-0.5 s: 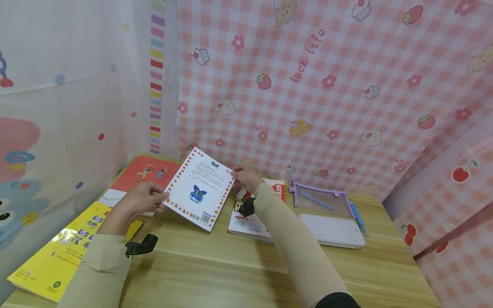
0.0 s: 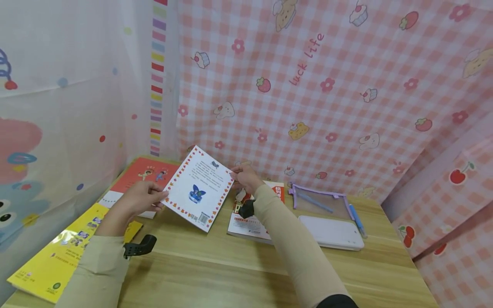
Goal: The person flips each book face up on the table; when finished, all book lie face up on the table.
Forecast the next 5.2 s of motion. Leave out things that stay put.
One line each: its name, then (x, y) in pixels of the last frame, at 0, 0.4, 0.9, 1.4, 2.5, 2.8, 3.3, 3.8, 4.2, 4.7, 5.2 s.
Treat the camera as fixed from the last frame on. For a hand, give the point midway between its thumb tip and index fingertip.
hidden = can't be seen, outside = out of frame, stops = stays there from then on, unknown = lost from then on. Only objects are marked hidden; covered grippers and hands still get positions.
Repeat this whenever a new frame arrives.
white book with blue butterfly picture: (198, 188) (198, 187) (199, 186) (199, 185) (195, 188) (195, 188) (192, 188) (194, 185) (194, 182) (193, 179) (196, 173)
left hand: (170, 192) (171, 191) (172, 189) (172, 186) (165, 184) (165, 181) (161, 180) (162, 179) (163, 175) (165, 176) (174, 187)
right hand: (229, 172) (229, 172) (229, 172) (229, 172) (227, 182) (228, 183) (227, 187) (230, 185) (231, 184) (230, 182) (231, 179)

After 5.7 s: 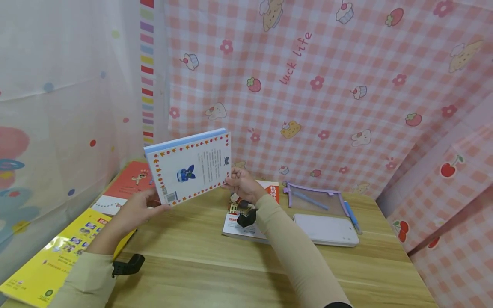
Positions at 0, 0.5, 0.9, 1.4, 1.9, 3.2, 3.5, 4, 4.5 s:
white book with blue butterfly picture: (190, 168) (194, 166) (196, 167) (201, 176) (201, 177) (200, 176) (199, 174) (199, 180) (203, 180)
right hand: (225, 176) (224, 174) (222, 171) (225, 165) (229, 158) (233, 154) (234, 152) (235, 152) (238, 151)

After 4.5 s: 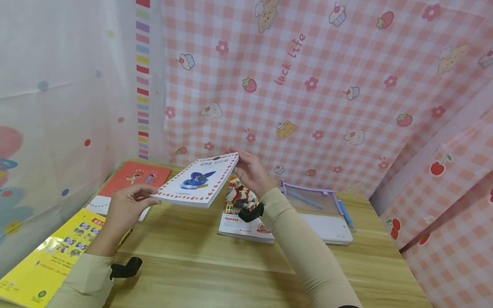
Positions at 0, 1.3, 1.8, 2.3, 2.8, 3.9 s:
white book with blue butterfly picture: (199, 180) (199, 185) (198, 184) (198, 185) (198, 188) (195, 194)
right hand: (234, 150) (234, 157) (233, 158) (233, 156) (231, 159) (225, 166)

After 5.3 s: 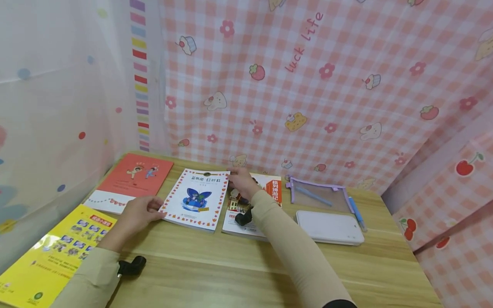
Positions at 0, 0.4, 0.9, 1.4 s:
right hand: (227, 171) (226, 172) (226, 175) (228, 183)

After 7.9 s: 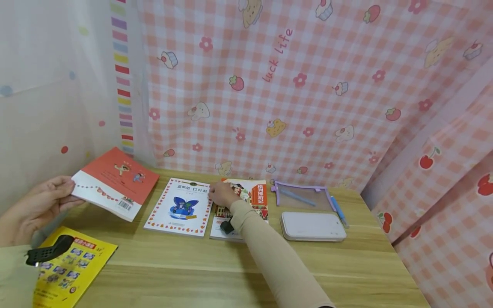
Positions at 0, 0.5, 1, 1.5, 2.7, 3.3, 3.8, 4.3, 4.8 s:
red and white book with cartoon children: hidden hidden (118, 184) (121, 183) (132, 185) (137, 189) stops
right hand: (212, 195) (210, 193) (202, 185) (194, 183) (187, 179) (186, 176) stops

